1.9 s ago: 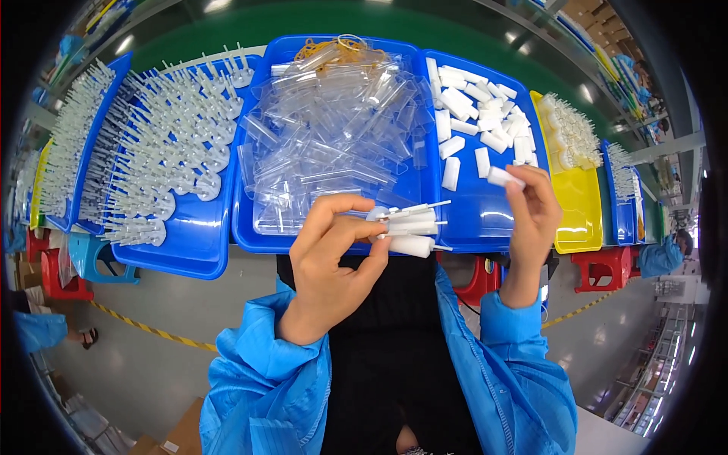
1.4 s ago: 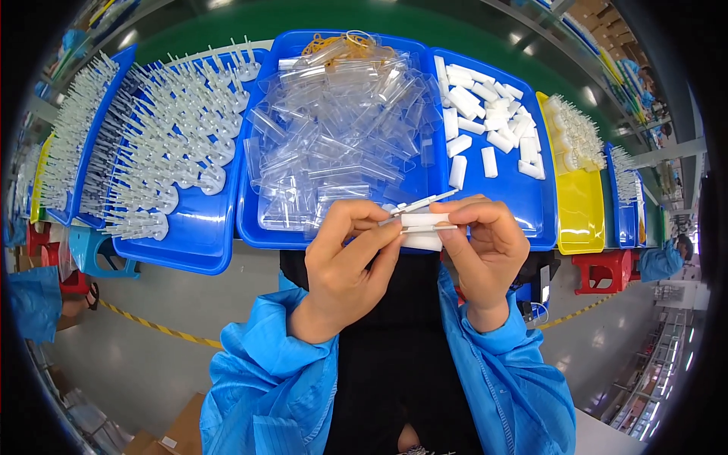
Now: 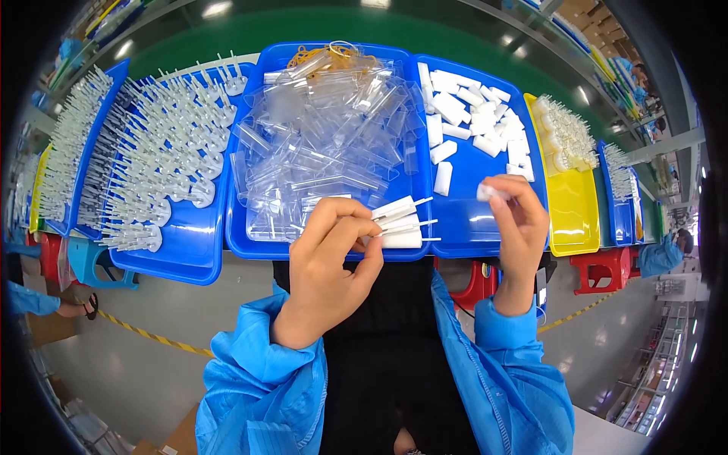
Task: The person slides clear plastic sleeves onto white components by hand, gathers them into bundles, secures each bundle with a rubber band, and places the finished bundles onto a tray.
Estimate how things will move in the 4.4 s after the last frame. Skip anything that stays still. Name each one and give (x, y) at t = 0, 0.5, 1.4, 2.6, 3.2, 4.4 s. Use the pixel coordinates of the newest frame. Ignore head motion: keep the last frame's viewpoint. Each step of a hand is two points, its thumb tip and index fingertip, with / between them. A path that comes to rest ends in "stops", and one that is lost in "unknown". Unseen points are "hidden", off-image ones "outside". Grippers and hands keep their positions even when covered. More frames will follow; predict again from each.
white pronged plastic holder: (395, 224) (395, 230) (399, 236) (402, 232) (390, 230) (408, 233)
white foam wedge: (489, 192) (424, 229) (408, 241) hidden hidden hidden
white foam wedge: (442, 177) (442, 177) (442, 177) (469, 184) (430, 222) hidden
left hand: (379, 238)/(377, 231) (380, 241)/(382, 233) (374, 254)/(384, 224) (387, 248)/(385, 236) (369, 244)/(371, 231) (375, 249)/(368, 217)
right hand: (490, 199)/(491, 191) (436, 234)/(435, 216) (413, 258)/(422, 223) (473, 191)/(474, 174) (445, 228)/(460, 214) (402, 277)/(447, 150)

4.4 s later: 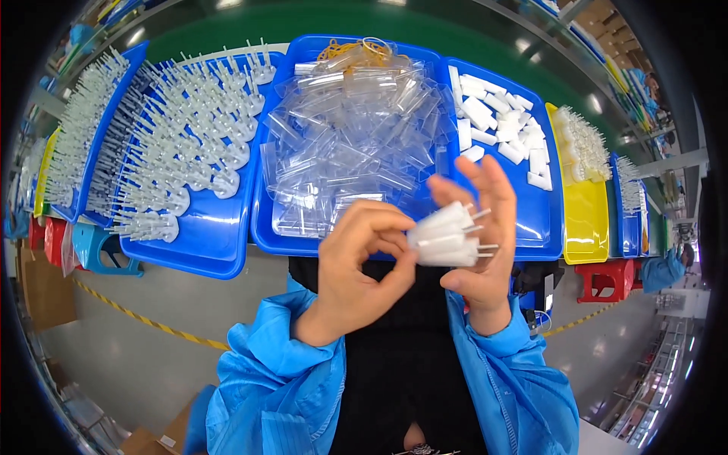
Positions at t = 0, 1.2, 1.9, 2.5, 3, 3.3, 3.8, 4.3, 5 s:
white pronged plastic holder: (442, 237) (368, 228) (403, 232) (408, 239) (405, 243) (403, 231) (403, 236) (413, 239) (405, 247)
clear plastic sleeve: hidden (464, 195) (461, 287) (464, 282) (447, 289) (434, 276) (420, 288) (476, 241) (475, 246)
left hand: (408, 250)/(406, 219) (357, 262)/(342, 220) (412, 255)/(405, 220) (411, 264)/(401, 237) (411, 266)/(411, 238) (401, 258)/(406, 231) (386, 246)/(381, 222) (422, 266)/(424, 235) (417, 267)/(416, 239)
right hand: (441, 280)/(485, 158) (456, 205)/(467, 177) (447, 290)/(448, 263) (452, 298)/(452, 266) (441, 297)/(439, 274) (430, 285)/(436, 260) (426, 301)/(426, 275) (493, 250)/(492, 218) (495, 250)/(496, 227)

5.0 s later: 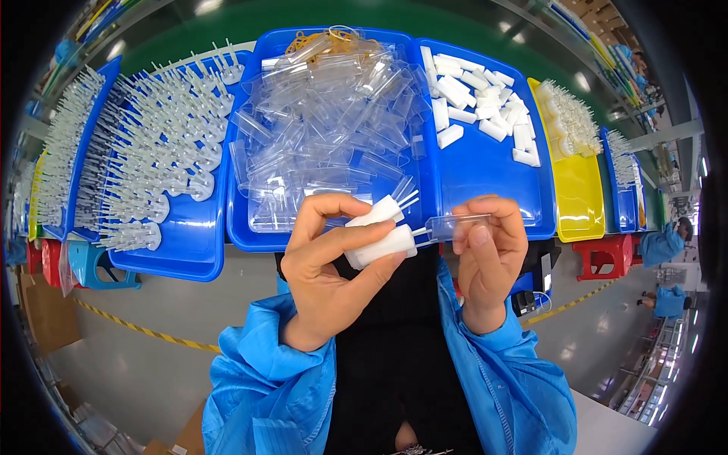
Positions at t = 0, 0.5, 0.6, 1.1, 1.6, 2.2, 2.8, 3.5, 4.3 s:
white pronged plastic holder: (380, 233) (380, 232) (380, 236) (382, 234) (393, 236) (385, 235) (382, 230) (381, 251) (343, 221)
clear plastic sleeve: (455, 227) (440, 233) (441, 235) (435, 236) (429, 215) (409, 197) (386, 235) (388, 266) (355, 236)
clear plastic sleeve: (402, 189) (402, 189) (402, 189) (402, 189) (402, 189) (402, 189) (402, 189) (402, 189) (451, 211)
left hand: (395, 254)/(390, 224) (396, 254)/(392, 226) (399, 252)/(395, 224) (398, 254)/(401, 236) (401, 263)/(411, 227) (403, 262)/(380, 222) (404, 263)/(364, 222) (374, 282)/(358, 230) (349, 257)/(336, 243)
right hand: (477, 230)/(477, 205) (457, 240)/(460, 214) (458, 239)/(461, 215) (451, 233)/(453, 209) (419, 229)/(455, 173) (373, 264)/(426, 164) (368, 259)/(398, 195) (423, 281)/(426, 236) (444, 214)/(439, 197)

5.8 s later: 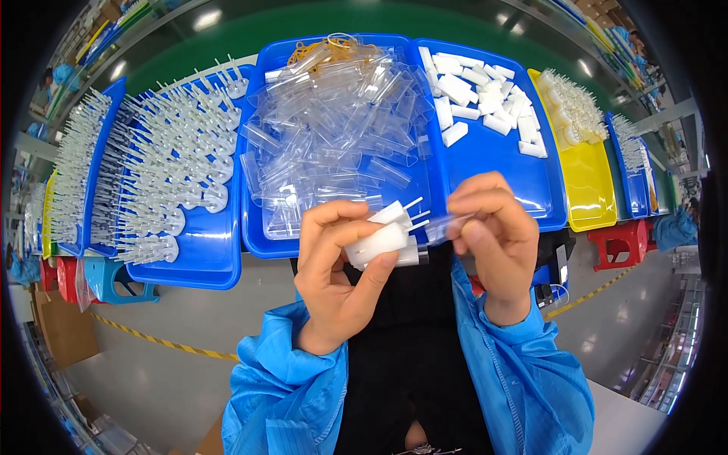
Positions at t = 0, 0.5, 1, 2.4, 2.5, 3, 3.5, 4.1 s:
clear plastic sleeve: (449, 227) (451, 232) (443, 231) (434, 230) (435, 232) (435, 230) (438, 231) (484, 213)
left hand: (393, 250)/(379, 223) (408, 255)/(393, 230) (405, 252)/(398, 231) (401, 251)/(396, 229) (400, 250)/(397, 227) (401, 251)/(394, 227) (401, 249)/(391, 228) (396, 259)/(385, 236)
right hand: (461, 231)/(451, 212) (459, 235)/(455, 214) (452, 233)/(448, 215) (435, 230)/(437, 201) (439, 230)/(439, 204) (435, 234)/(438, 204) (443, 235)/(443, 209) (493, 224)/(490, 190)

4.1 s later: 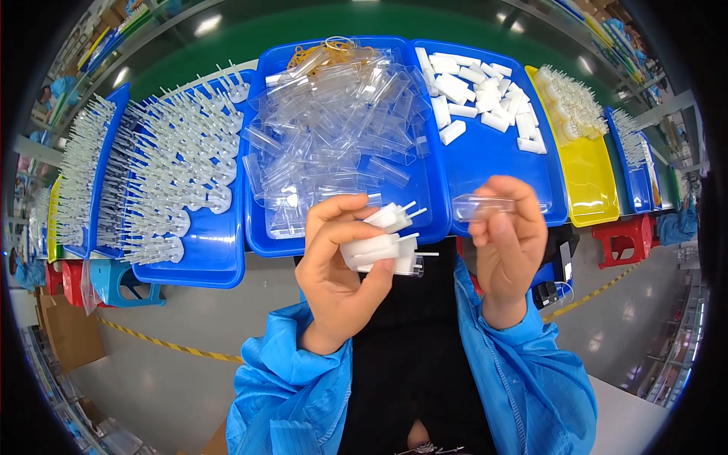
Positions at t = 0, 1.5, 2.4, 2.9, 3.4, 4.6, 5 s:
white pronged plastic holder: (380, 240) (388, 219) (391, 225) (390, 223) (387, 223) (423, 219) (424, 223)
clear plastic sleeve: (481, 208) (462, 224) (453, 226) (452, 228) (449, 229) (460, 192) (448, 195)
left hand: (396, 255)/(384, 233) (414, 245)/(403, 214) (416, 247)/(417, 222) (411, 244)/(413, 223) (412, 244)/(411, 222) (399, 248)/(438, 214) (401, 251)/(424, 223)
right hand: (491, 219)/(488, 186) (475, 228)/(474, 195) (466, 233)/(469, 201) (468, 231)/(462, 206) (459, 230)/(462, 202) (407, 249)/(479, 143) (421, 251)/(454, 155)

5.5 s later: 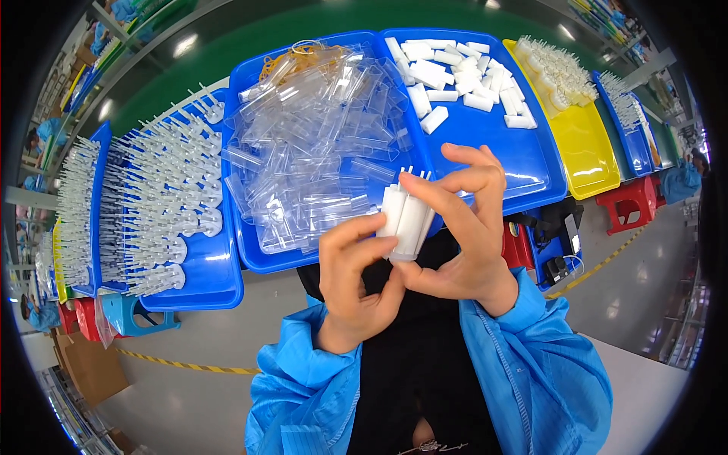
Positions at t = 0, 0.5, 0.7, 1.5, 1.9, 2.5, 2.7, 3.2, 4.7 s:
white pronged plastic holder: (405, 221) (294, 229) (299, 239) (369, 219) (357, 220) (373, 231) (372, 230) (365, 237) (381, 235)
clear plastic sleeve: (412, 225) (294, 235) (289, 242) hidden hidden hidden hidden hidden hidden
clear plastic sleeve: (372, 171) (387, 167) (395, 165) (429, 255) (412, 258) (414, 255) (407, 236) (436, 219) (421, 206)
left hand: (398, 261)/(387, 233) (288, 262)/(261, 215) (282, 273)/(267, 219) (389, 247)/(364, 221) (378, 243)/(353, 213) (394, 246)/(377, 217) (397, 247)/(381, 218) (385, 253)/(364, 225) (395, 258)/(387, 217)
right hand: (406, 252)/(403, 182) (385, 191)/(383, 168) (406, 180)/(408, 162) (418, 267)/(413, 239) (409, 268)/(404, 238) (417, 260)/(412, 229) (411, 258)/(408, 225) (462, 224)/(454, 201) (427, 205)/(426, 167)

